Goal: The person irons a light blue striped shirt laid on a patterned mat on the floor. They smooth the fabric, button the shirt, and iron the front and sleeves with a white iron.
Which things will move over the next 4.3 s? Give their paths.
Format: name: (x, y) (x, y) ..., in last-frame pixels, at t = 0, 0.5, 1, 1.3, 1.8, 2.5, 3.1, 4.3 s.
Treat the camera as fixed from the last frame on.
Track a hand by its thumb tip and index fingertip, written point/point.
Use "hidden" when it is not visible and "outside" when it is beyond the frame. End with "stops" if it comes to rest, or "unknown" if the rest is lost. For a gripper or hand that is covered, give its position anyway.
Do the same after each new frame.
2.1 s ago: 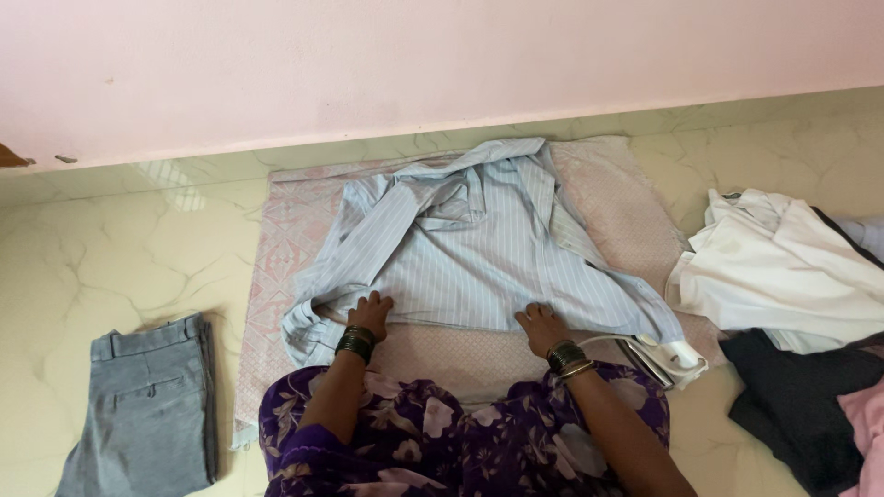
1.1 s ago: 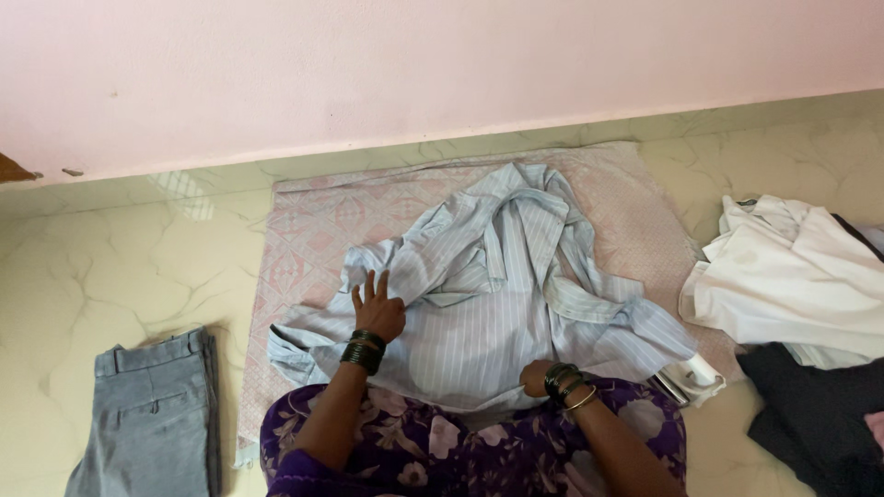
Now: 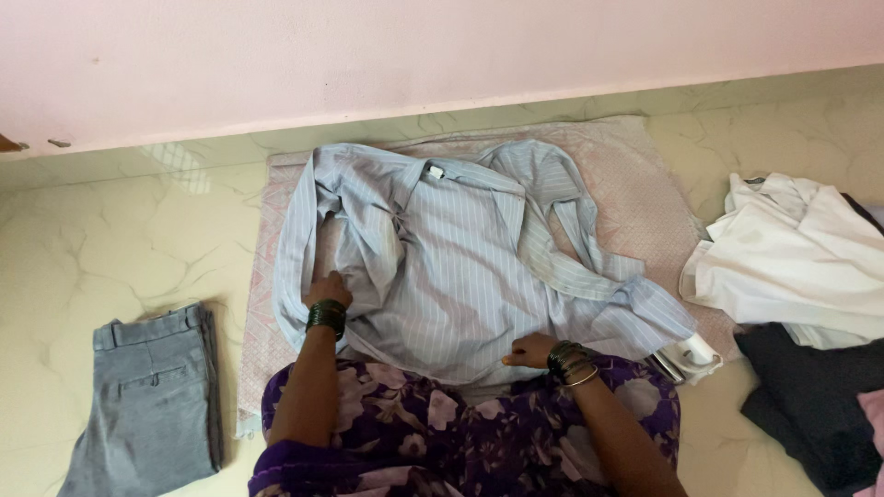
light blue striped shirt: (460, 269) (460, 270) (458, 268) (458, 268) (447, 269) (437, 258) (439, 267) (450, 263)
left hand: (347, 289)/(337, 281) (384, 318)/(386, 314) (383, 305)/(395, 300) (307, 291)/(310, 271) (315, 289)/(316, 278) (331, 258)/(316, 245) (350, 277)/(351, 266) (381, 293)/(379, 289)
right hand: (506, 360)/(520, 359) (597, 296)/(608, 287) (622, 293)/(626, 287) (618, 286)/(620, 289) (528, 347)/(527, 345) (506, 336)/(515, 336) (530, 312)/(520, 301) (572, 313)/(568, 306)

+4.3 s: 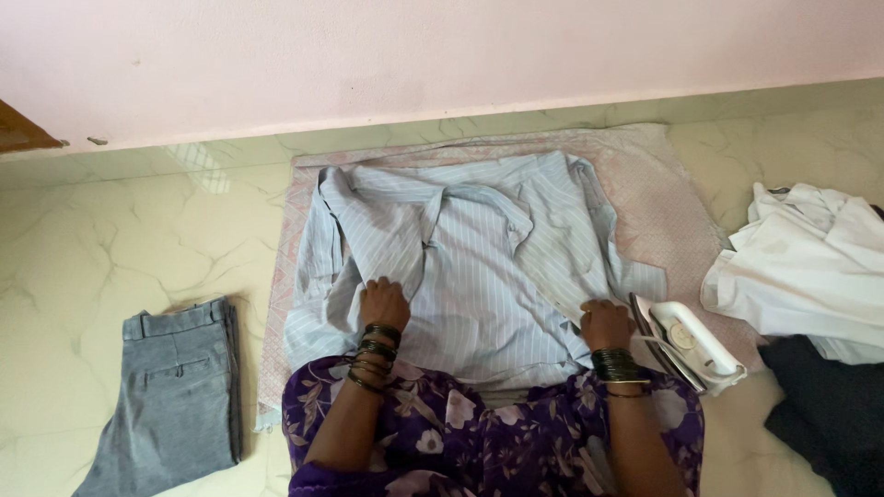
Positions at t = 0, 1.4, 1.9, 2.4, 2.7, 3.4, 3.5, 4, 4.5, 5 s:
light blue striped shirt: (466, 269) (453, 278) (454, 287) (457, 289) stops
left hand: (397, 298)/(396, 294) (417, 270)/(416, 265) (470, 297)/(468, 288) (476, 302)/(468, 297) (474, 300)/(466, 296) (473, 304)/(465, 290) (471, 303)/(463, 291) (474, 303)/(469, 294) (415, 268)/(414, 258) (368, 277)/(363, 251)
right hand: (587, 318)/(583, 312) (507, 278)/(505, 265) (485, 299)/(496, 286) (481, 302)/(489, 294) (480, 301)/(488, 292) (476, 307)/(480, 293) (475, 306)/(480, 293) (478, 306)/(484, 296) (519, 282)/(521, 277) (567, 302)/(585, 286)

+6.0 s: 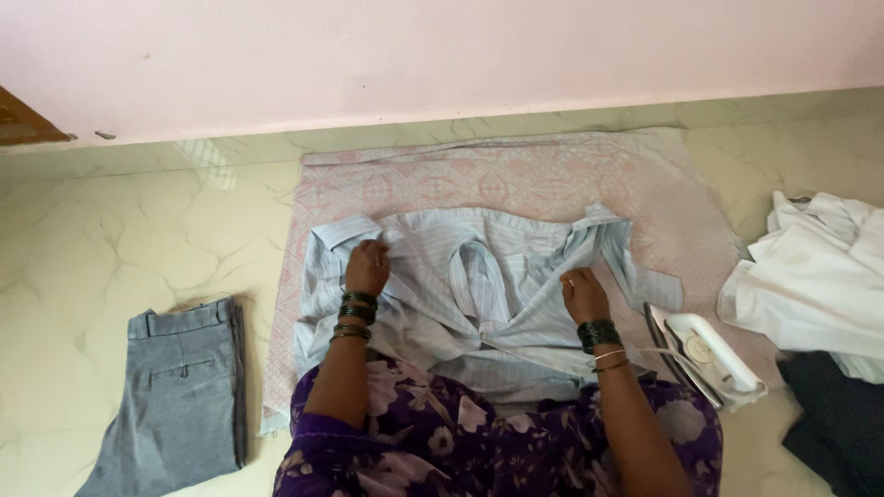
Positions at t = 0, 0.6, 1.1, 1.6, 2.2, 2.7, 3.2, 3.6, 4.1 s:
light blue striped shirt: (472, 304) (465, 299) (477, 284) (480, 351) (455, 234) (462, 246) (465, 252) (463, 258) (469, 258)
left hand: (384, 254)/(385, 249) (373, 264)/(377, 259) (334, 200)/(328, 195) (356, 372)/(353, 366) (365, 209)/(351, 196) (438, 312)/(433, 298) (497, 377)/(520, 370) (507, 412)/(517, 397) (527, 403)/(532, 375)
right hand: (566, 282)/(564, 278) (553, 249)/(550, 244) (644, 193)/(644, 188) (653, 353)/(655, 361) (590, 204)/(593, 195) (561, 344)/(584, 318) (594, 298)/(601, 299) (556, 379)/(560, 371) (568, 335)/(558, 318)

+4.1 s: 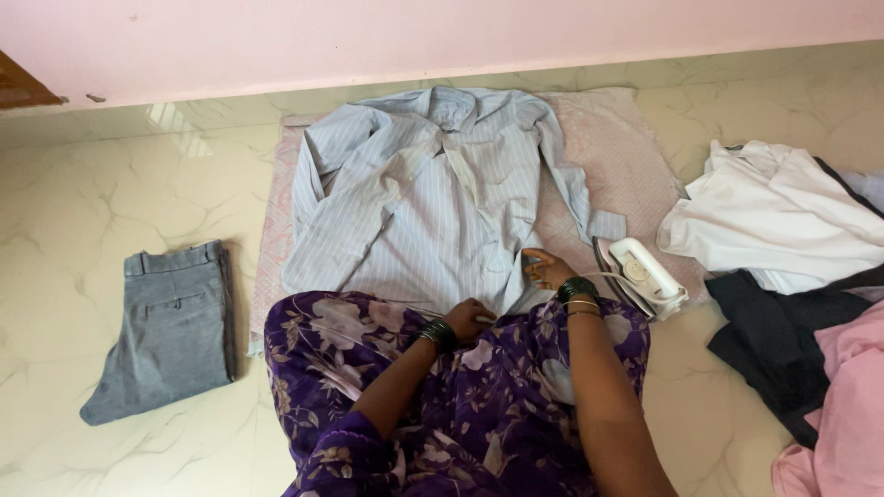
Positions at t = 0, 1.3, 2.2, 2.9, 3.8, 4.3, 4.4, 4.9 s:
left hand: (493, 325)/(498, 302) (474, 342)/(466, 329) (452, 343)/(443, 338) (347, 261)/(344, 260) (412, 309)/(414, 290) (415, 304)/(414, 302) (412, 307)/(411, 306) (437, 274)/(441, 271)
right hand: (531, 269)/(522, 255) (581, 294)/(590, 298) (474, 345)/(470, 339) (465, 320)/(454, 311) (484, 279)/(482, 264) (484, 291)/(481, 288) (486, 290)/(480, 290) (471, 288)/(479, 286)

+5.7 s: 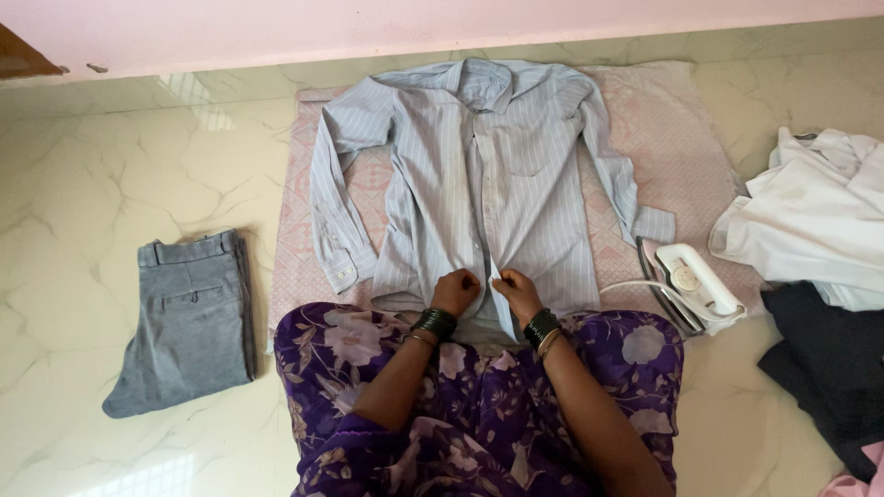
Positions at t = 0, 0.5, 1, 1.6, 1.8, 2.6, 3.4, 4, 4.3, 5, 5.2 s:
left hand: (477, 286)/(472, 282) (480, 285)/(475, 281) (479, 284)/(476, 281) (476, 283)/(474, 281) (475, 282)/(472, 279) (467, 257)/(473, 248) (472, 256)/(471, 251) stops
right hand: (492, 280)/(493, 283) (485, 288)/(490, 280) (489, 281)/(485, 280) (483, 291)/(484, 286) (483, 288)/(483, 285) (479, 263)/(489, 248) (484, 257)/(485, 253) (485, 258)/(488, 249) (483, 258)/(486, 250) stops

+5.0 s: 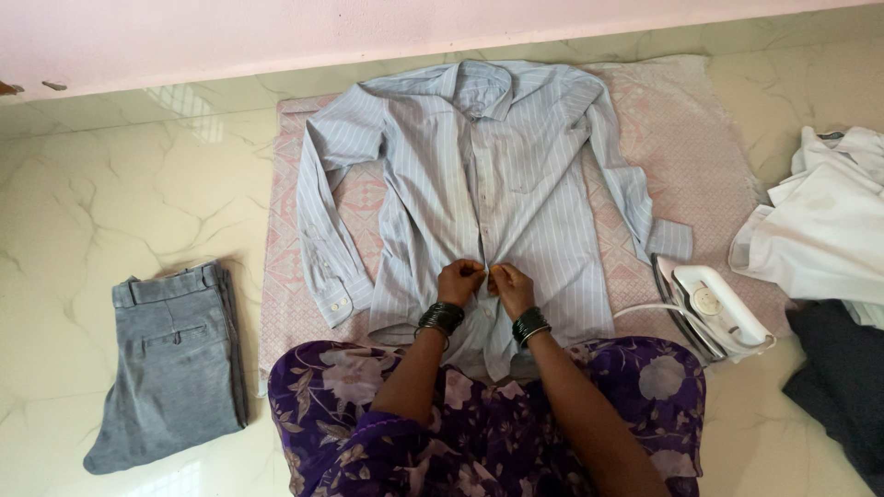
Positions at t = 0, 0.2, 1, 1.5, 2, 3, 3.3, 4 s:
light blue striped shirt: (483, 207) (484, 207) (483, 217) (487, 216) (487, 224) (483, 233) stops
left hand: (482, 273)/(479, 268) (482, 271)/(480, 270) (421, 257)/(410, 243) (403, 270)/(394, 268) (367, 303)/(369, 297) (452, 267)/(452, 267) (484, 272)/(483, 266) (486, 267)/(483, 264)
right hand: (492, 271)/(489, 270) (487, 276)/(488, 273) (559, 261)/(571, 252) (608, 271)/(615, 264) (636, 296)/(611, 280) (498, 267)/(512, 261) (504, 269)/(509, 262) (498, 263)/(497, 257)

